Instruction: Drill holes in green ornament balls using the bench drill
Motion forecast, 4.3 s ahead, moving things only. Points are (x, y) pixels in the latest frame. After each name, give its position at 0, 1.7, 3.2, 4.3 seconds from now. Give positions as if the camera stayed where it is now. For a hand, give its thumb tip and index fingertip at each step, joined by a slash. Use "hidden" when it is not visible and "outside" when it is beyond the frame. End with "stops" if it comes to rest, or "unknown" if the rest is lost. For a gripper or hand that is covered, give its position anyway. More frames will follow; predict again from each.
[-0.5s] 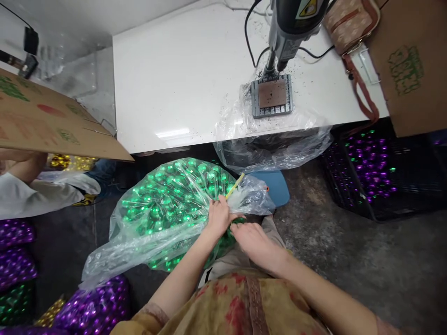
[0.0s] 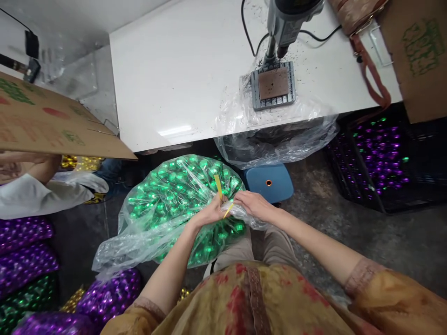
yellow tie strip: (221, 193) (227, 217) (226, 209) (230, 206)
left hand: (234, 211)/(226, 202) (220, 191)/(223, 197) (227, 207)/(230, 209) (230, 203)/(227, 209)

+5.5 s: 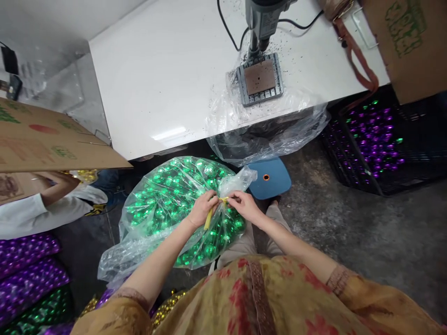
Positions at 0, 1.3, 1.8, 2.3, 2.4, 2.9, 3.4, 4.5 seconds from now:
yellow tie strip: (217, 205) (214, 202) (211, 199) (231, 201) (227, 201) (227, 207) (226, 219) (225, 210)
left hand: (219, 201)/(217, 205) (200, 185)/(198, 195) (212, 199)/(212, 206) (229, 214)/(233, 214) (228, 213)/(232, 215) (226, 206)/(228, 204) (226, 211)/(229, 213) (225, 216)/(223, 222)
right hand: (228, 199)/(227, 201) (244, 187)/(246, 194) (249, 202)/(248, 201) (226, 222)/(223, 225) (228, 212)/(220, 210) (234, 215)/(231, 215) (230, 202)/(219, 198) (231, 198)/(230, 200)

